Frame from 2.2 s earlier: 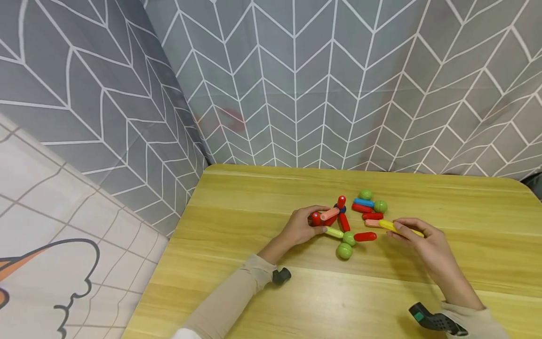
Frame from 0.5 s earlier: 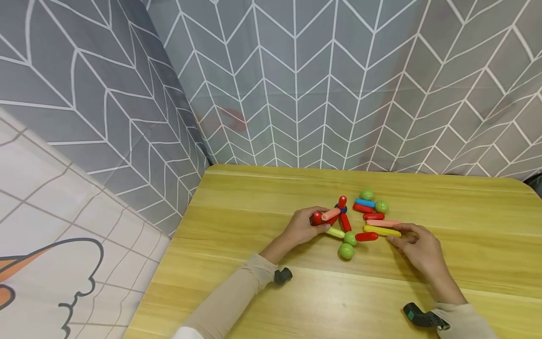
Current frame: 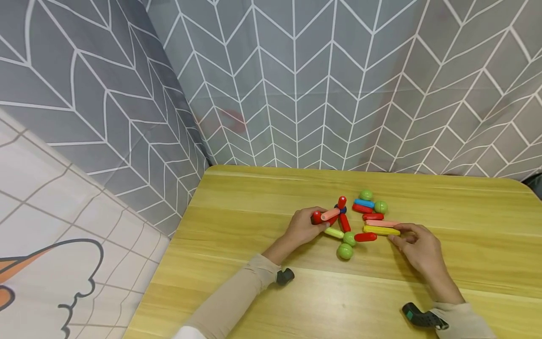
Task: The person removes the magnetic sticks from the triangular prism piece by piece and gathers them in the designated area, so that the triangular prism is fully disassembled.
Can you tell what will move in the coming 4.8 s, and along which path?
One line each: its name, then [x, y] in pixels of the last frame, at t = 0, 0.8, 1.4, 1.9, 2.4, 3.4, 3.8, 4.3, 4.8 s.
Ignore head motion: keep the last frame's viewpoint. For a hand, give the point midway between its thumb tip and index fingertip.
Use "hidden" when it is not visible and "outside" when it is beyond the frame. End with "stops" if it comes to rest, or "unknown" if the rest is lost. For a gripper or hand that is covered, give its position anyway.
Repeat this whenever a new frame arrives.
long pink magnetic stick: [330, 215] [330, 215] [328, 216] [343, 212] [341, 214] [343, 212] [344, 211] [357, 208] [382, 217]
right hand: [392, 233] [343, 218] [326, 220] [337, 214] [337, 216] [333, 215] [333, 214] [346, 210] [374, 213]

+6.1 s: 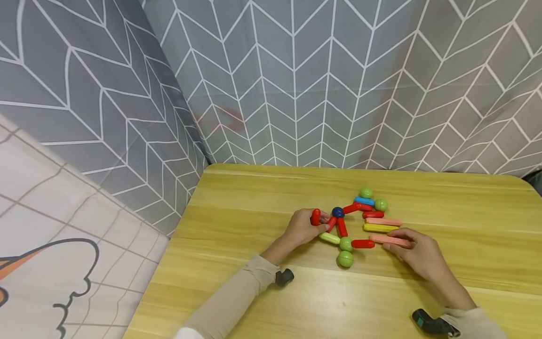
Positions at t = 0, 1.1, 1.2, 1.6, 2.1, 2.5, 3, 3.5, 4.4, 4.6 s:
right hand: [384, 241] [391, 238] [391, 238] [390, 235] [386, 232] [372, 221] [355, 212] [348, 213] [341, 216] [340, 216]

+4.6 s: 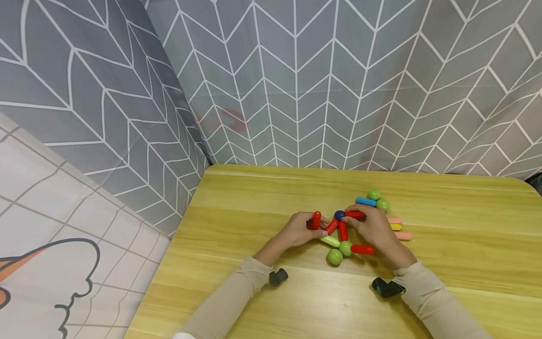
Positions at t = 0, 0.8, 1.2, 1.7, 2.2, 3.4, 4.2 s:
short red magnetic stick: [355, 215] [358, 215] [358, 215] [362, 215] [363, 217] [395, 240] [393, 245]
right hand: [342, 217] [347, 215] [348, 214] [352, 214] [354, 215] [391, 238] [388, 244]

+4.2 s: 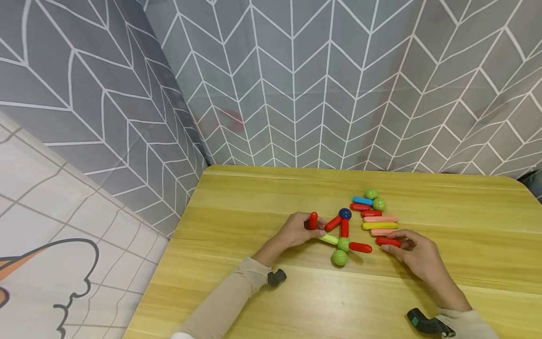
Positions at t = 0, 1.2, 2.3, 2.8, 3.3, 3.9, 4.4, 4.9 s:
short red magnetic stick: [360, 248] [360, 248] [360, 248] [360, 248] [360, 248] [360, 248] [357, 239] [355, 232]
left hand: [324, 230] [317, 233] [317, 230] [318, 229] [320, 229] [316, 227] stops
right hand: [384, 242] [372, 226] [334, 231] [326, 229] [326, 225] [339, 224] [344, 233] [345, 237]

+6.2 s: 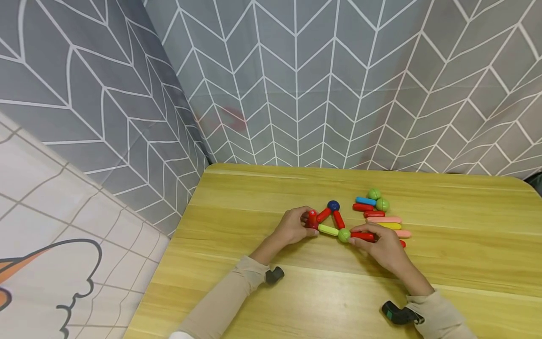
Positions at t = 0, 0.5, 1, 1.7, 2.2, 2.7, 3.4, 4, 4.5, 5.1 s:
short red magnetic stick: [362, 236] [364, 236] [366, 235] [376, 232] [401, 229] [404, 251] [395, 251] stops
green magnetic ball: [338, 270] [338, 270] [338, 270] [338, 270] [338, 270] [338, 270] [338, 270] [338, 270] [417, 320] [409, 294]
right hand: [348, 237] [350, 237] [354, 235] [364, 230] [390, 227] [399, 250] [402, 251] [422, 281] [409, 310] [406, 290]

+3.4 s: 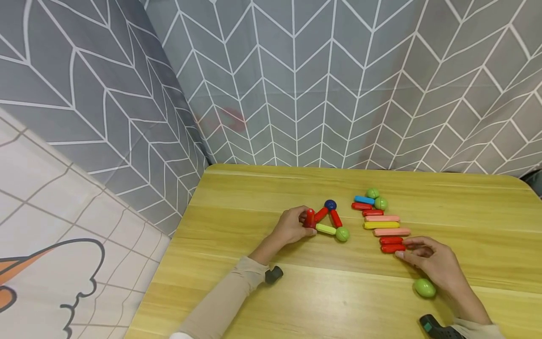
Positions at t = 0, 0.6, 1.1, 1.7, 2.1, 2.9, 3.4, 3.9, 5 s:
green magnetic ball: [424, 288] [424, 288] [408, 306] [405, 286] [409, 252] [398, 209] [393, 212] stops
right hand: [400, 249] [420, 277] [408, 306] [405, 286] [410, 253] [398, 210] [393, 210] [396, 206] [308, 219]

